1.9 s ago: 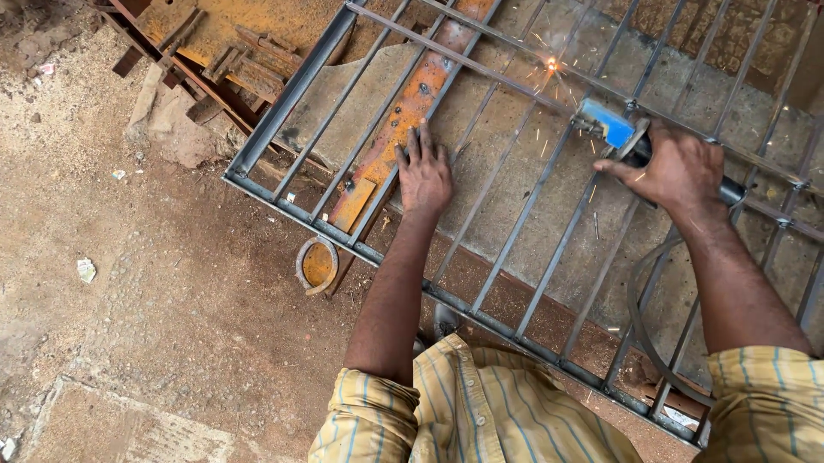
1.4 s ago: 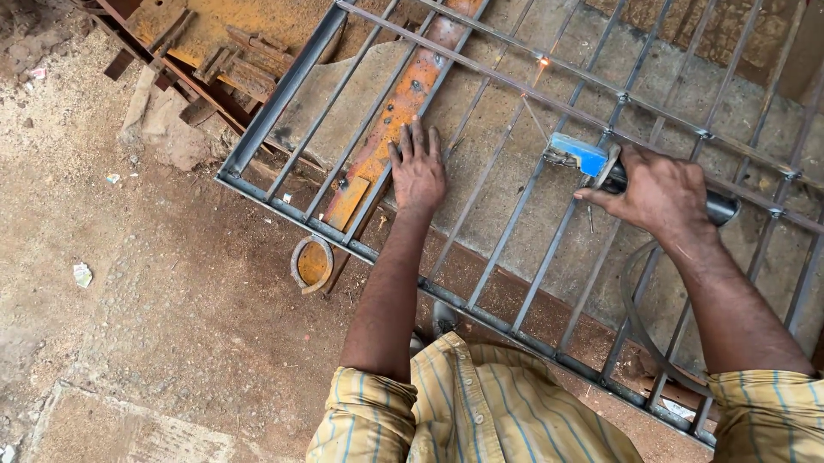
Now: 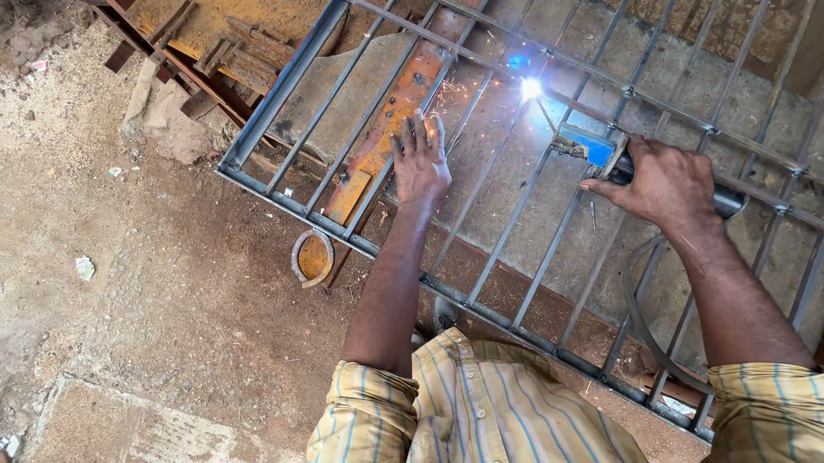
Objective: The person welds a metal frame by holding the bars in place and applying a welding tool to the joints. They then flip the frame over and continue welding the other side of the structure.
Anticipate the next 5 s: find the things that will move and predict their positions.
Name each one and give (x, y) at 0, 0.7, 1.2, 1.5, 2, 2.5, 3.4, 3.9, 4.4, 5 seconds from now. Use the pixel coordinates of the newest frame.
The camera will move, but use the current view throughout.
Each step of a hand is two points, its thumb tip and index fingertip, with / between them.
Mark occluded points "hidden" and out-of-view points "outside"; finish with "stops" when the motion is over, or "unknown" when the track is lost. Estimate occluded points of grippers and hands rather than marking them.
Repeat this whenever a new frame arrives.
blue and black welding electrode holder: (619, 159) (620, 158) (623, 101) (555, 71) (558, 65) (558, 63) (564, 62) (574, 59) (579, 29) (527, 27)
left hand: (437, 156)/(435, 115) (440, 154)/(437, 115) (445, 155)/(427, 108) (454, 162)/(421, 104) (456, 159)/(422, 105) (457, 159)/(420, 102) (455, 156)/(419, 99) (473, 151)/(428, 108) (435, 132)/(381, 61) (434, 121)/(385, 68)
right hand: (581, 194)/(634, 153) (582, 192)/(633, 149) (581, 138)/(645, 83) (525, 106)/(573, 51) (528, 96)/(576, 56) (528, 95)/(572, 61) (529, 94)/(574, 60) (537, 94)/(585, 60) (535, 66)/(592, 31) (495, 64)/(546, 38)

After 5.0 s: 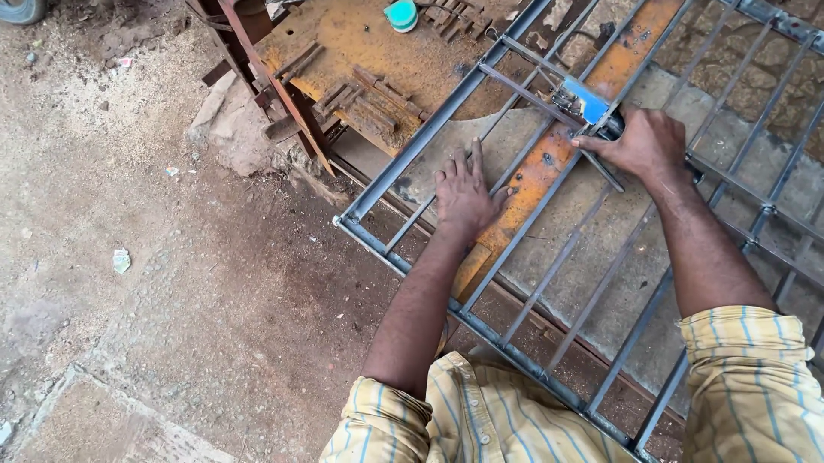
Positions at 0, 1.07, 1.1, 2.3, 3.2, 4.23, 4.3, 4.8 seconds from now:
blue and black welding electrode holder: (609, 121) (610, 121) (610, 122) (613, 122) (594, 144) (601, 143) stops
right hand: (575, 148)/(623, 132) (575, 145)/(620, 123) (575, 145)/(622, 122) (579, 146)/(628, 119) (562, 170)/(609, 140) (568, 171)/(617, 146) stops

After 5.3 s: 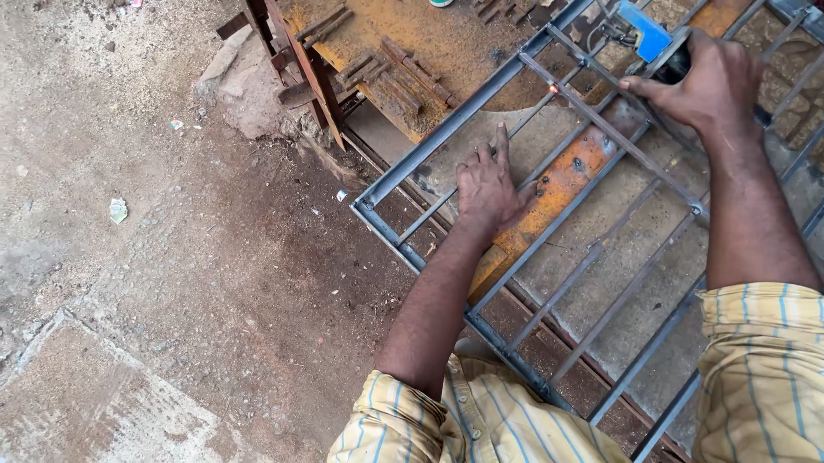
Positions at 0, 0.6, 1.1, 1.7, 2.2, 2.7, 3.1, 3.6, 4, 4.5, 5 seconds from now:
blue and black welding electrode holder: (669, 57) (631, 79) (626, 79) (625, 77) (630, 72) (634, 66) (626, 69) (629, 67) (625, 77) (599, 100) (595, 100)
right hand: (629, 92)/(691, 52) (597, 105)/(653, 68) (596, 105)/(650, 62) (592, 101)/(648, 61) (596, 98)/(651, 62) (600, 92)/(653, 63) (593, 94)/(650, 63) (596, 93)/(653, 57) (588, 105)/(645, 72) (565, 125)/(617, 91) (563, 125)/(617, 84)

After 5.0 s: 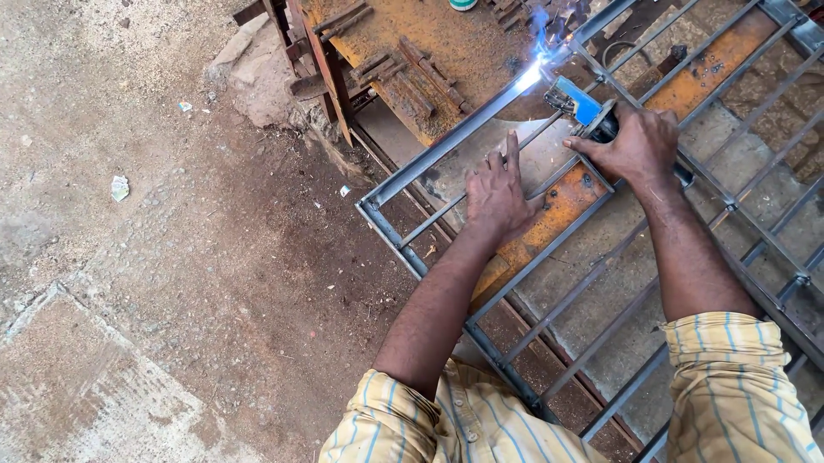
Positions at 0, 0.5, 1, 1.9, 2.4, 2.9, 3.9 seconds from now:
blue and black welding electrode holder: (601, 123) (603, 124) (606, 122) (611, 118) (615, 118) (614, 120) (620, 125)
right hand: (568, 145)/(623, 111) (572, 147)/(622, 120) (573, 144)/(620, 121) (576, 141)/(621, 124) (579, 135)/(617, 119) (577, 140)/(619, 123) (593, 146)/(618, 124)

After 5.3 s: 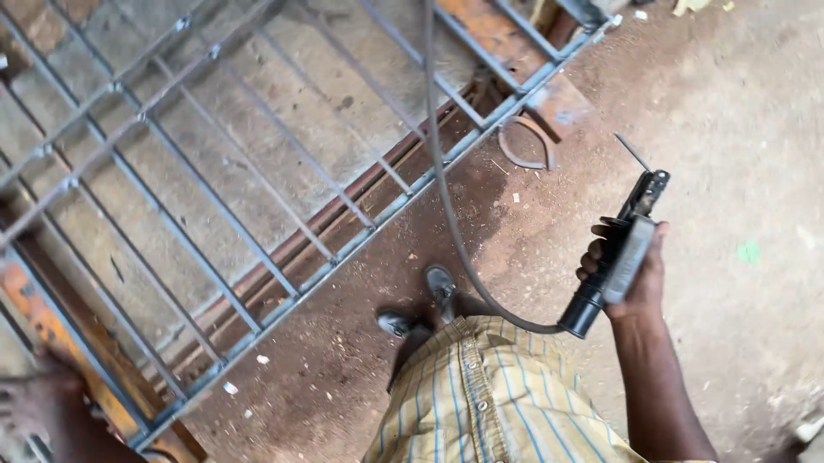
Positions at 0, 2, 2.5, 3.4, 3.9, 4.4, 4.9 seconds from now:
blue and black welding electrode holder: (621, 251) (518, 212) (530, 216) (522, 207) (547, 195) (333, 283) (224, 333)
left hand: (45, 345)/outside (254, 291)/(198, 286) (439, 314)/(421, 295) (410, 418)/(405, 424) (428, 432)/(423, 442) (420, 451)/(421, 454) outside
right hand: (670, 226)/(598, 228) (497, 220)/(528, 199) (510, 222)/(520, 213) (511, 211)/(507, 203) (539, 197)/(529, 181) (342, 302)/(328, 285) (246, 351)/(221, 315)

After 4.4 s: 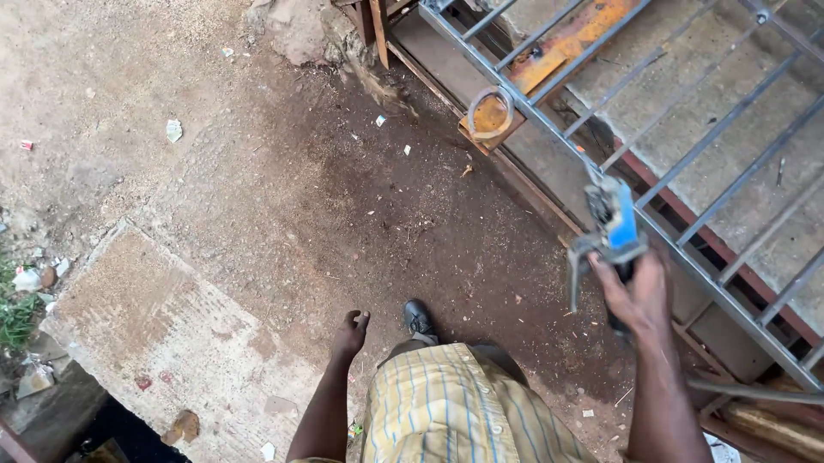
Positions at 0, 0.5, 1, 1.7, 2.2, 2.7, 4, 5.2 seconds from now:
blue and black welding electrode holder: (621, 252) (563, 147) (569, 138) (568, 127) (572, 124) (566, 123) (565, 122) (650, 112)
left hand: (370, 309)/(358, 308) (343, 339)/(331, 347) (351, 306)/(342, 309) (356, 320)/(346, 326) (372, 267)/(363, 258) (382, 260)/(375, 244) (375, 257)/(371, 243) (337, 246)/(339, 234)
right hand: (598, 259)/(613, 245) (546, 166)/(576, 144) (552, 157)/(585, 135) (551, 147)/(584, 126) (554, 145)/(586, 136) (548, 143)/(585, 126) (546, 142)/(578, 126) (626, 126)/(635, 112)

